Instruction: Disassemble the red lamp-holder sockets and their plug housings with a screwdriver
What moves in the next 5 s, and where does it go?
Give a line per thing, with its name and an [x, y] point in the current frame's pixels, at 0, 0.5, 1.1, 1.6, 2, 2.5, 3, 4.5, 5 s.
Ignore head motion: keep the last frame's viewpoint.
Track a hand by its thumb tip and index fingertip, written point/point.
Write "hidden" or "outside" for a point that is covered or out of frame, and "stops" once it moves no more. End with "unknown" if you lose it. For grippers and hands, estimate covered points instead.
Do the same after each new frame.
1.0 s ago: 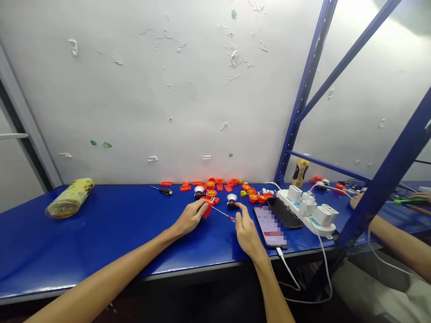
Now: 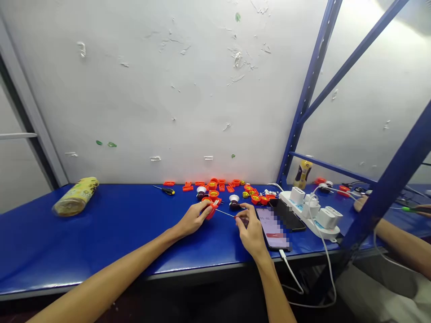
right hand: [235, 213]/[237, 208] [236, 217]/[237, 211] [228, 224]/[229, 217] [231, 219]/[233, 214] [233, 218]/[234, 219] [236, 217]/[237, 215] [239, 215]/[240, 213] [236, 218]/[236, 215] [234, 219]/[233, 215]

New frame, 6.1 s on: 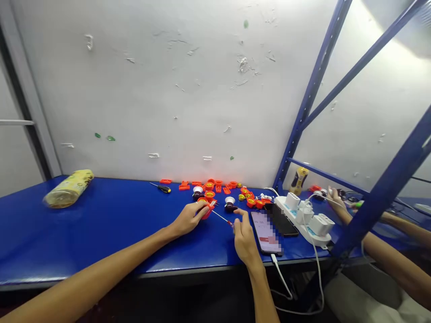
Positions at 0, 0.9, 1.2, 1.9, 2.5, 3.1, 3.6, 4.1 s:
right hand: [232, 218]/[232, 213] [232, 220]/[230, 223] [236, 222]/[234, 219] [229, 223]/[232, 219] [229, 223]/[229, 219] [232, 219]/[234, 212] stops

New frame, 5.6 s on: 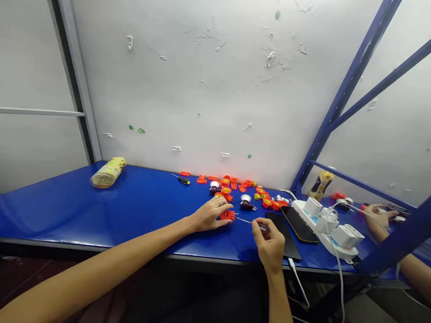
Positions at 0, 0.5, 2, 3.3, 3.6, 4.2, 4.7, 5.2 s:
red-handled screwdriver: [253, 223] [249, 225] hidden [258, 214] stops
red plug housing with metal pins: [228, 217] [229, 222] [228, 226] stops
left hand: [232, 219]/[234, 209] [232, 226]/[235, 217] [233, 224]/[236, 216] [215, 207]/[217, 200] [224, 219]/[227, 212] [208, 208]/[210, 202] [210, 211]/[213, 205] [210, 211]/[213, 206]
right hand: [254, 221]/[254, 222] [248, 224]/[248, 224] [222, 210]/[225, 204] [254, 211]/[255, 211] [251, 211]/[252, 211] stops

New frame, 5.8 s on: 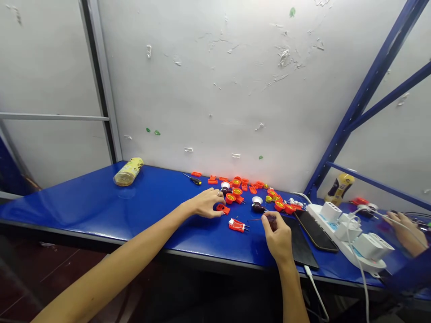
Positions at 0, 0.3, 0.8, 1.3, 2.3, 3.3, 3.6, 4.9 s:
red-handled screwdriver: [268, 214] [268, 214] [268, 214] [268, 214] [268, 214] [270, 227] hidden hidden
red plug housing cover: [223, 209] [223, 209] [217, 207] [217, 209] [217, 213] [216, 197] [210, 187] hidden
left hand: [224, 210]/[226, 204] [225, 211]/[227, 204] [217, 209]/[219, 202] [217, 211]/[220, 205] [217, 214]/[220, 207] [216, 199]/[217, 194] [213, 189]/[213, 187] unknown
right hand: [262, 214]/[263, 214] [261, 215]/[263, 214] [262, 215]/[262, 215] [262, 215]/[263, 215] [261, 216]/[262, 216] [269, 212]/[271, 210] [221, 201]/[223, 196] [216, 212]/[218, 205]

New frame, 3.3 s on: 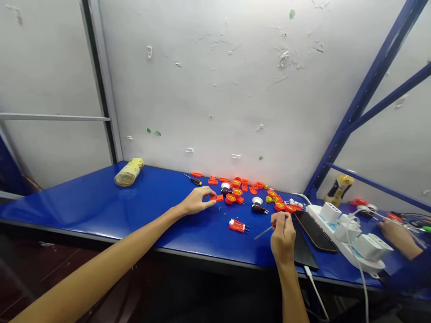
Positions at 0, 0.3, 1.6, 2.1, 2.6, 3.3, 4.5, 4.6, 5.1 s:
red-handled screwdriver: [271, 228] hidden hidden hidden hidden hidden [275, 205] [280, 210] [307, 236]
red plug housing cover: [216, 198] [211, 188] hidden [216, 194] [218, 196] [218, 197] [210, 206] stops
left hand: [217, 200]/[218, 195] [214, 190]/[214, 188] unknown
right hand: [269, 213]/[271, 211] [222, 202]/[224, 197] [216, 213]/[219, 206] [215, 203]/[218, 197] [214, 203]/[217, 197] [215, 198]/[218, 192] [264, 206]/[265, 200] [287, 222]/[281, 211] [299, 252]/[297, 239]

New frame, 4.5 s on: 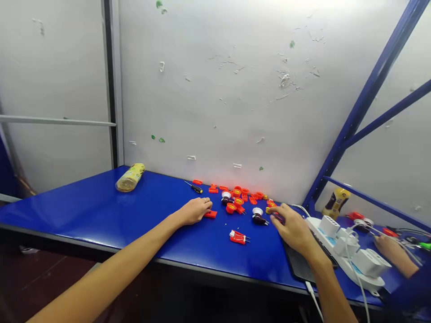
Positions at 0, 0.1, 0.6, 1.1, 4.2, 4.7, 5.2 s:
red-handled screwdriver: [277, 215] [282, 221] [308, 248] [313, 252] [260, 245] stops
black smartphone with white charging cable: [298, 261] [298, 261] [298, 261] [298, 261] hidden hidden [292, 232]
left hand: [214, 213]/[215, 207] [214, 214]/[215, 208] [213, 210]/[214, 204] [229, 231]/[230, 223] [232, 233]/[233, 231] stops
right hand: [266, 216]/[267, 210] [289, 233]/[282, 222] [300, 265]/[298, 251] [315, 262]/[313, 257] unknown

